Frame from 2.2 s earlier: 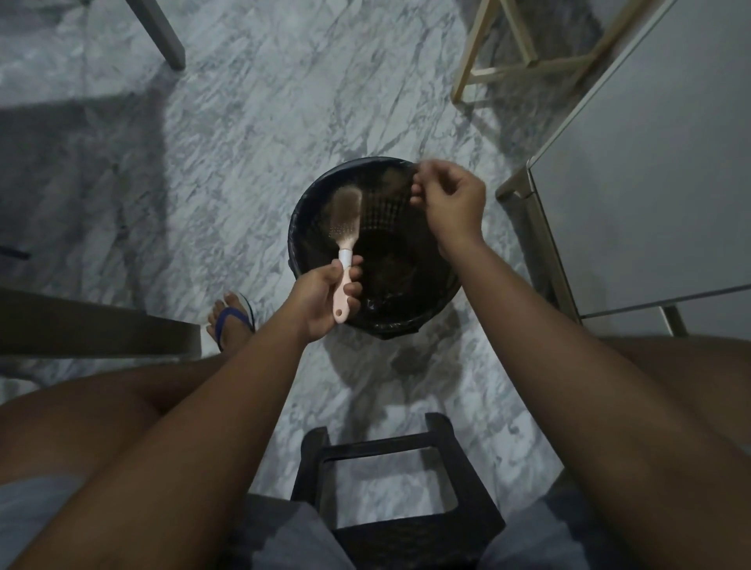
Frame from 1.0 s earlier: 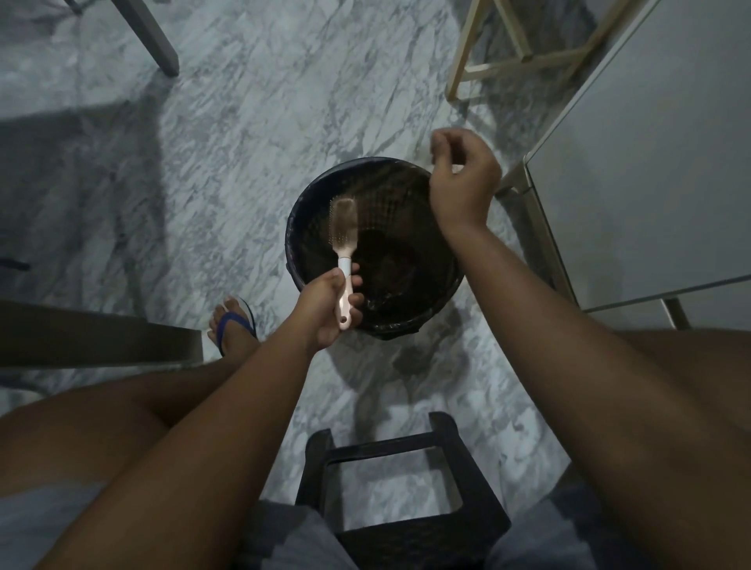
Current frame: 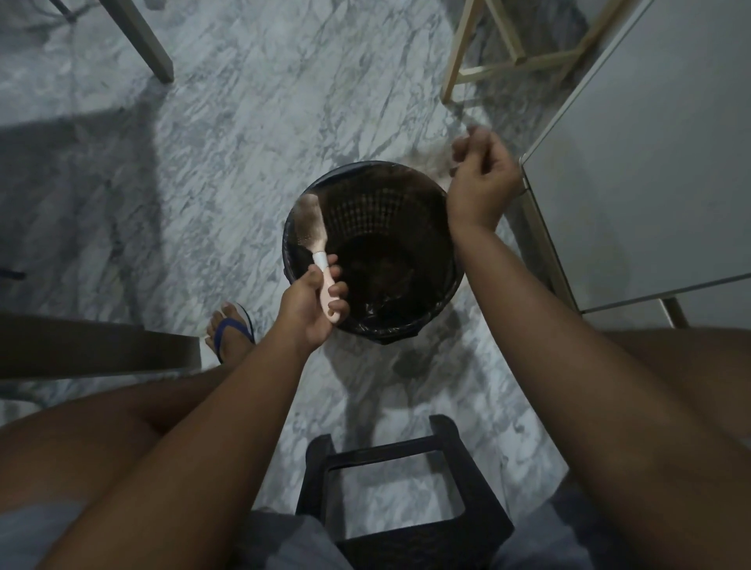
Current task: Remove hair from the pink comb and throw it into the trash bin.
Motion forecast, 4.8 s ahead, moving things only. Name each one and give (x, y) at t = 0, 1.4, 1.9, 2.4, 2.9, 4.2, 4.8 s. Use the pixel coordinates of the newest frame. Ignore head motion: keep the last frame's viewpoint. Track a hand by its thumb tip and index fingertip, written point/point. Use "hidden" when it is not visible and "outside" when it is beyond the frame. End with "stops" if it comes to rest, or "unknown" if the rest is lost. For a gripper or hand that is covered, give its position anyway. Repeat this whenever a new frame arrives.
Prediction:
pink hairbrush: (319, 257) (349, 258) (356, 256) (362, 258) (350, 262) (346, 255) (369, 261)
left hand: (322, 269)/(338, 261) (348, 274)/(364, 265) (354, 275)/(371, 265) (360, 272)/(379, 265) (350, 279)/(365, 269) (346, 272)/(362, 263) (364, 277)/(383, 270)
right hand: (482, 133)/(462, 131) (362, 204)/(368, 187) (439, 114)/(431, 118) (382, 194)/(391, 170) (440, 140)/(435, 151) (432, 239)/(428, 223) (370, 214)/(373, 213)

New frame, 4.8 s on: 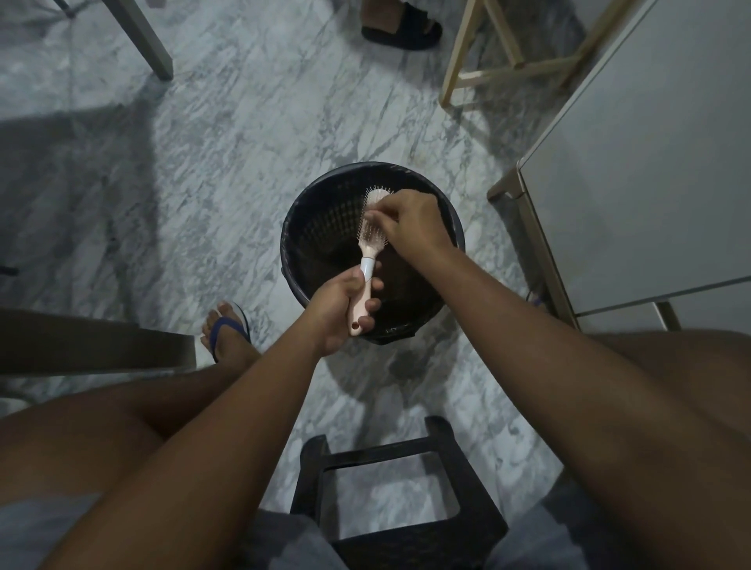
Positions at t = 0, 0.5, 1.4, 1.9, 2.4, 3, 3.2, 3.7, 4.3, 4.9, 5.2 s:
pink hairbrush: (367, 261) (369, 248) (352, 258) (362, 255) (350, 256) (359, 254) (359, 257) (372, 259) (353, 254) (373, 268) (357, 274)
left hand: (362, 277)/(381, 270) (363, 264)/(382, 258) (350, 274)/(366, 265) (359, 269)/(376, 262) (348, 270)/(365, 263) (352, 268)/(373, 262) (353, 271)/(374, 265) (365, 276)/(386, 269) (350, 269)/(369, 263) (368, 286)/(387, 278) (355, 290)/(375, 282)
right hand: (369, 214)/(372, 213) (447, 147)/(440, 157) (451, 145)/(447, 150) (360, 233)/(366, 208) (442, 167)/(440, 171) (410, 188)/(398, 205) (424, 189)/(413, 190) (383, 174)/(384, 187) (439, 166)/(430, 169) (382, 174)/(384, 186) (412, 172)/(404, 181)

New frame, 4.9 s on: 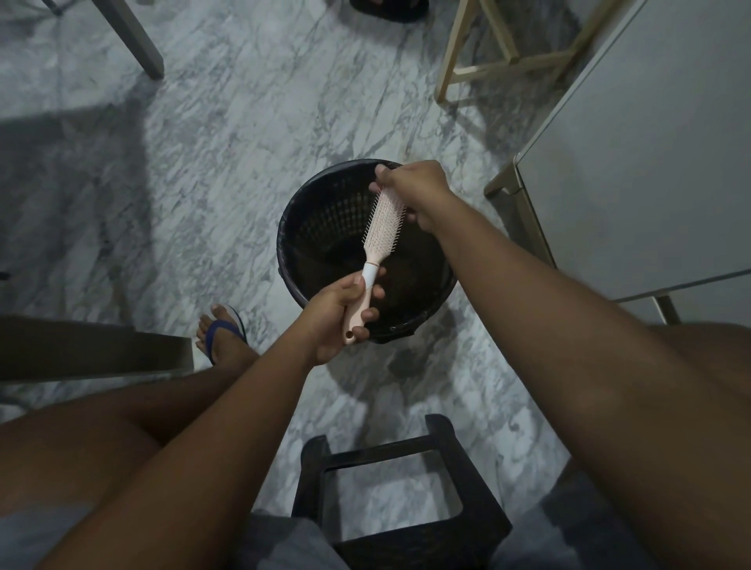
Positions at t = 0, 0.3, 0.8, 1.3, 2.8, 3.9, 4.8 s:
pink hairbrush: (371, 267) (355, 273) (355, 253) (350, 246) (364, 257) (366, 262) (374, 263)
left hand: (366, 285)/(386, 276) (353, 289)/(373, 280) (353, 272)/(371, 267) (347, 263)/(366, 259) (361, 277)/(377, 273) (360, 283)/(381, 276) (367, 280)/(386, 276)
right hand: (379, 171)/(381, 184) (409, 169)/(401, 178) (366, 214)/(371, 230) (432, 171)/(417, 196) (367, 222)/(373, 230) (391, 234)/(405, 171) (377, 168)/(382, 180)

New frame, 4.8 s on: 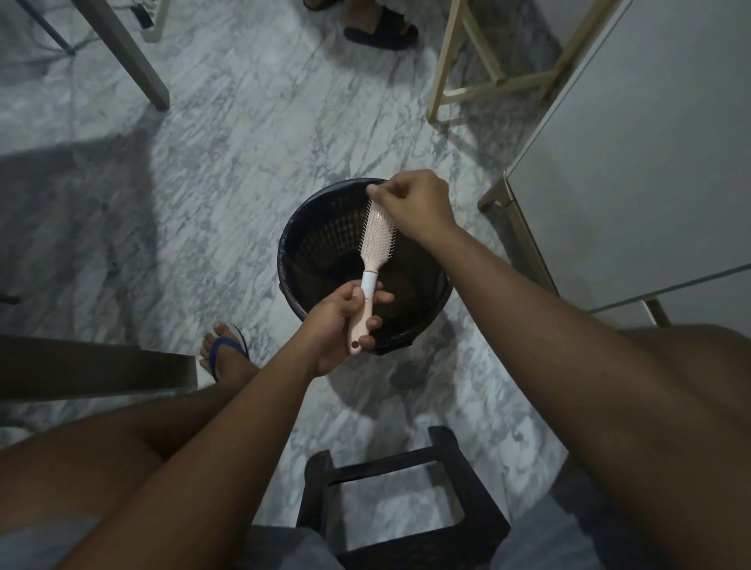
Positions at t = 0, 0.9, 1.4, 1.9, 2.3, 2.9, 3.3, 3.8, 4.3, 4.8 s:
pink hairbrush: (370, 276) (363, 264) (358, 267) (358, 269) (355, 271) (365, 269) (371, 271) (362, 265) stops
left hand: (364, 292)/(382, 288) (357, 283)/(374, 278) (356, 288)/(370, 281) (361, 287)/(375, 278) (353, 288)/(373, 280) (362, 288)/(377, 277) (363, 293)/(385, 282) (357, 288)/(379, 275) stops
right hand: (370, 187)/(375, 198) (407, 183)/(399, 207) (359, 241)/(365, 235) (344, 231)/(357, 209) (369, 204)/(374, 199) (360, 208)/(387, 188) (392, 165)/(391, 196) (389, 196)/(387, 206) (357, 244)/(379, 212) (369, 232)/(374, 220)

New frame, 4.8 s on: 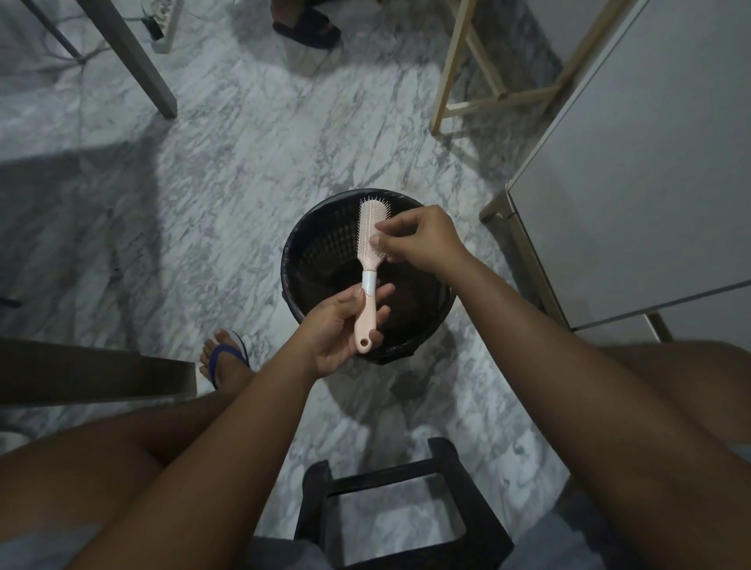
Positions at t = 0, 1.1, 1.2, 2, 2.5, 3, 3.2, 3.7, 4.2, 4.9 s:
left hand: (366, 294)/(382, 283) (366, 297)/(385, 290) (364, 297)/(385, 289) (362, 307)/(381, 300) (356, 303)/(376, 297) (352, 294)/(372, 290) (348, 292)/(367, 288) (353, 301)/(375, 296) (352, 294)/(374, 293) (361, 295)/(382, 293)
right hand: (373, 242)/(378, 231) (386, 189)/(400, 214) (400, 180)/(407, 216) (365, 224)/(384, 208) (391, 240)/(390, 237) (362, 231)/(383, 203) (392, 207)/(388, 203) (400, 193)/(396, 187) (399, 175)/(388, 203) (384, 250)/(390, 195)

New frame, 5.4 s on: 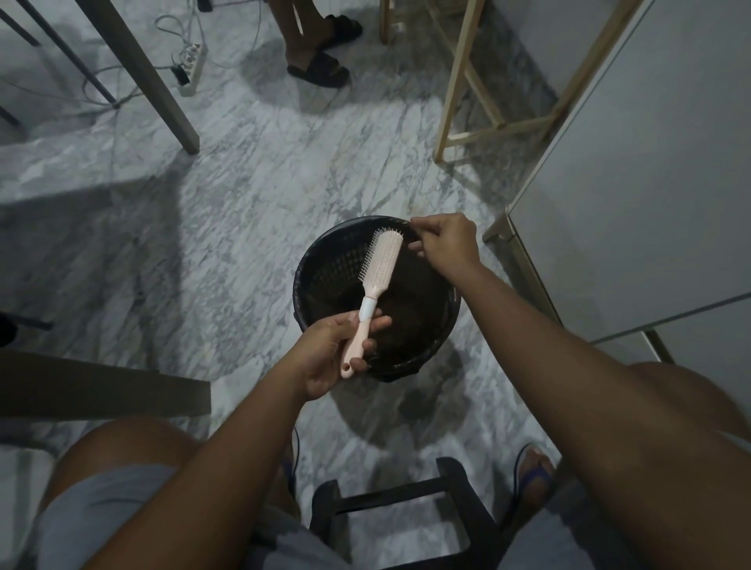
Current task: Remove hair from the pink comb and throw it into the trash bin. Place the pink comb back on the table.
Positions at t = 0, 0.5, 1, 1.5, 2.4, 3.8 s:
pink hairbrush: (368, 302) (364, 319) (376, 320) (426, 195) hidden hidden
left hand: (360, 322)/(380, 317) (362, 331)/(376, 333) (377, 332)/(388, 336) (422, 211)/(437, 221) unknown
right hand: (418, 229)/(413, 224) (395, 310)/(399, 270) (402, 318)/(405, 278) (460, 191)/(477, 131) unknown

